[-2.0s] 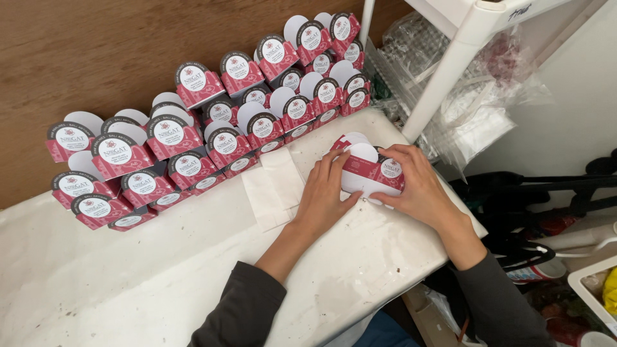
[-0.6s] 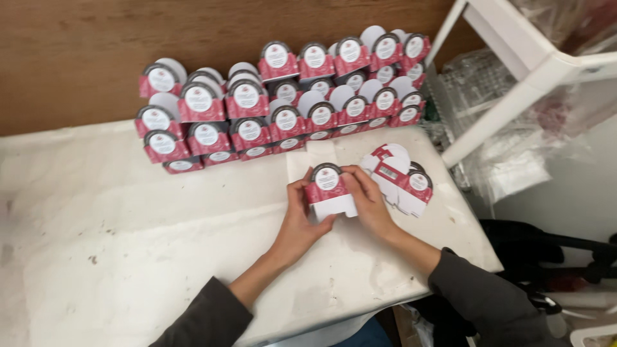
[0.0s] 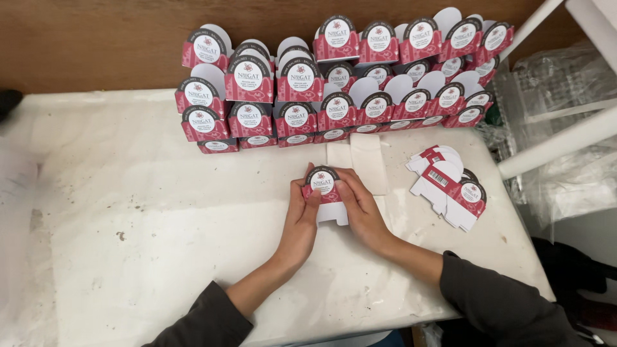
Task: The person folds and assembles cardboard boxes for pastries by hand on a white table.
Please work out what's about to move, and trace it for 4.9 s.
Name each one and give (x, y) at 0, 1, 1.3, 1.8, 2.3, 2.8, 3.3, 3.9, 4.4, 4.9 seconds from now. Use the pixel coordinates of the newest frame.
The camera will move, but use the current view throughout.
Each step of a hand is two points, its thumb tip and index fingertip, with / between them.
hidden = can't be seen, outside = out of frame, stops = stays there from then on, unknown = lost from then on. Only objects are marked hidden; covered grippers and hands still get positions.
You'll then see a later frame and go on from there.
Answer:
left hand: (313, 189)/(320, 182) (323, 199)/(307, 164) (298, 180)/(307, 170) (316, 183)/(313, 208) (313, 184)/(312, 207) (312, 183)/(314, 210) (315, 184)/(313, 210) (317, 187)/(315, 176) (311, 177)/(314, 174) (329, 216)/(332, 189)
right hand: (342, 181)/(323, 170) (339, 189)/(333, 159) (349, 182)/(341, 191) (335, 185)/(323, 182) (340, 186)/(359, 179) (341, 189)/(353, 203) (342, 188)/(345, 206) (330, 234)/(326, 189) (336, 226)/(332, 175) (336, 220)/(334, 167)

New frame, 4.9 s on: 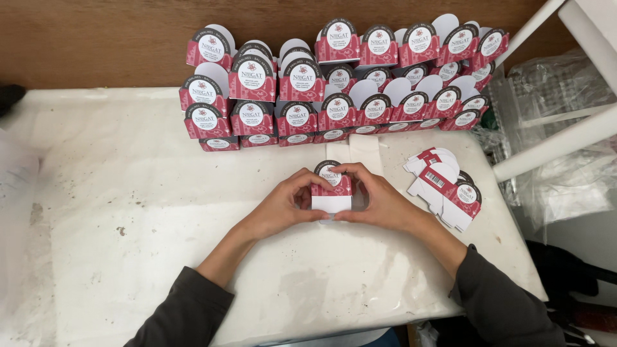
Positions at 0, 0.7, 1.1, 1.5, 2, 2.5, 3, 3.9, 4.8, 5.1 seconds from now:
left hand: (329, 215)/(331, 189) (326, 198)/(319, 183) (339, 215)/(333, 185) (331, 204)/(329, 170) (319, 190)/(323, 170) (318, 193)/(330, 168) (325, 193)/(326, 167) (327, 192)/(328, 167) (342, 202)/(313, 161) (321, 201)/(316, 164)
right hand: (335, 220)/(334, 168) (334, 210)/(336, 170) (339, 187)/(335, 160) (335, 199)/(332, 157) (336, 204)/(329, 166) (341, 190)/(339, 165) (338, 191)/(337, 168) (337, 188)/(335, 167) (344, 183)/(334, 161) (349, 178)/(339, 156)

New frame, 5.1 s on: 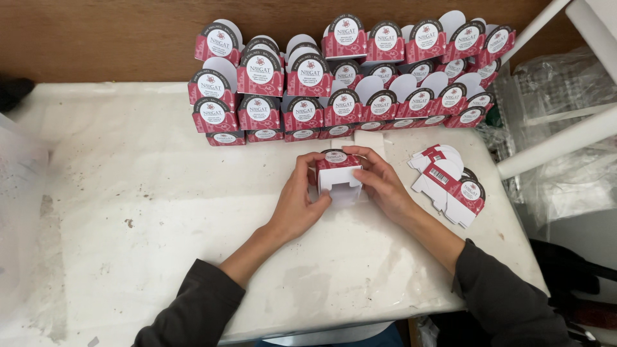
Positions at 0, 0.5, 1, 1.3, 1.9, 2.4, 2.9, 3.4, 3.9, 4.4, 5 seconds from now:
pink and white cardboard nougat box: (338, 177) (339, 177) (335, 182) (334, 180) (350, 171) (346, 180) (353, 186) (340, 180) stops
left hand: (327, 195)/(323, 159) (325, 191)/(335, 160) (325, 171)/(324, 163) (318, 165)/(320, 163) (342, 190)/(335, 173) (346, 198)/(336, 166) (349, 209)/(328, 206) (344, 200)/(318, 159) (338, 194)/(316, 179) (336, 189)/(326, 184) (329, 182)/(320, 185)
right hand: (355, 173)/(344, 151) (356, 168)/(344, 149) (338, 215)/(344, 144) (338, 197)/(337, 151) (352, 179)/(352, 140) (359, 179)/(349, 143) (353, 171)/(348, 165) (352, 174)/(347, 148) (368, 169)/(347, 164) (344, 186)/(347, 172) (367, 175)/(356, 182)

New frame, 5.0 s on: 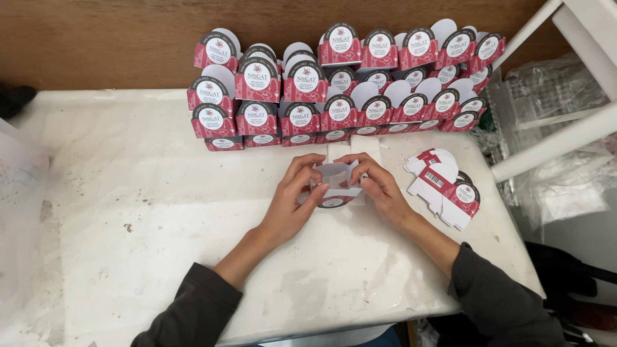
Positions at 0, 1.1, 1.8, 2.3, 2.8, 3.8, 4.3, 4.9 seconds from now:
left hand: (326, 186)/(317, 189) (318, 185)/(324, 175) (334, 196)/(341, 164) (335, 201)/(338, 165) (337, 205)/(340, 172) (339, 207)/(335, 186) (339, 207)/(334, 189) (341, 209)/(333, 194)
right hand: (363, 179)/(353, 185) (346, 183)/(338, 168) (353, 182)/(343, 158) (349, 184)/(347, 159) (346, 189)/(339, 173) (346, 184)/(342, 181) (346, 195)/(352, 181) (345, 188)/(339, 187)

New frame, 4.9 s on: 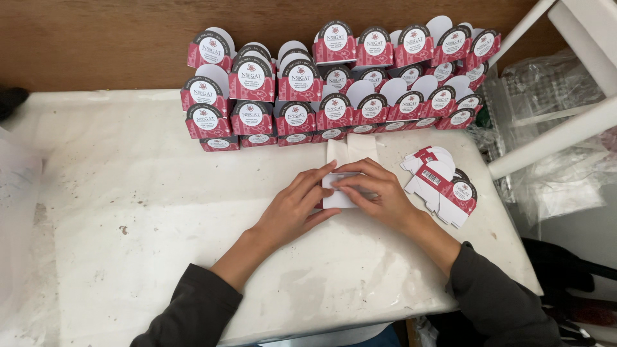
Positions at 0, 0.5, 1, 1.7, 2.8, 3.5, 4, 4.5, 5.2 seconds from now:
pink and white cardboard nougat box: (338, 190) (326, 179) (328, 189) (335, 196) (334, 196) (328, 175) (327, 159) (322, 161) (330, 169)
left hand: (339, 209)/(330, 194) (335, 204)/(316, 152) (331, 211)/(328, 163) (329, 216)/(337, 174) (332, 218)/(338, 175) (321, 195)/(325, 162) (324, 185)/(309, 179) (311, 166)/(301, 171) (326, 183)/(302, 194)
right hand: (342, 188)/(336, 187) (341, 187)/(329, 165) (345, 191)/(338, 175) (333, 198)/(338, 179) (341, 187)/(330, 164) (349, 174)/(339, 151) (345, 179)/(360, 139) (356, 167)/(360, 142) (345, 175)/(358, 165)

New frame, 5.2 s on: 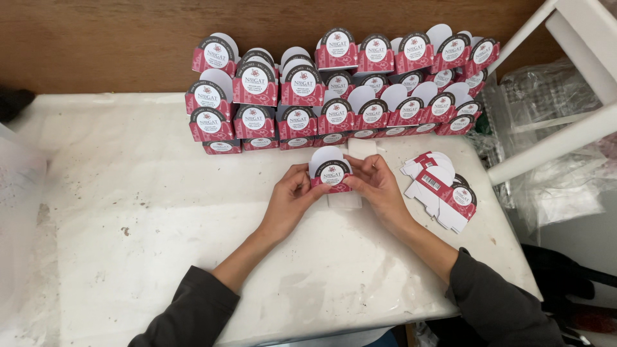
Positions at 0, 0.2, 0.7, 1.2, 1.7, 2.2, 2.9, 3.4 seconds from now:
left hand: (327, 186)/(303, 197) (325, 184)/(305, 199) (319, 178)/(322, 195) (313, 180)/(325, 190) (328, 184)/(310, 187) (315, 175)/(306, 184) (325, 179)/(310, 153) (324, 181)/(309, 151)
right hand: (345, 179)/(359, 169) (347, 177)/(356, 191) (347, 181)/(354, 191) (348, 177)/(356, 186) (342, 181)/(351, 170) (337, 189)/(341, 160) (341, 182)/(348, 154) (355, 171)/(353, 157)

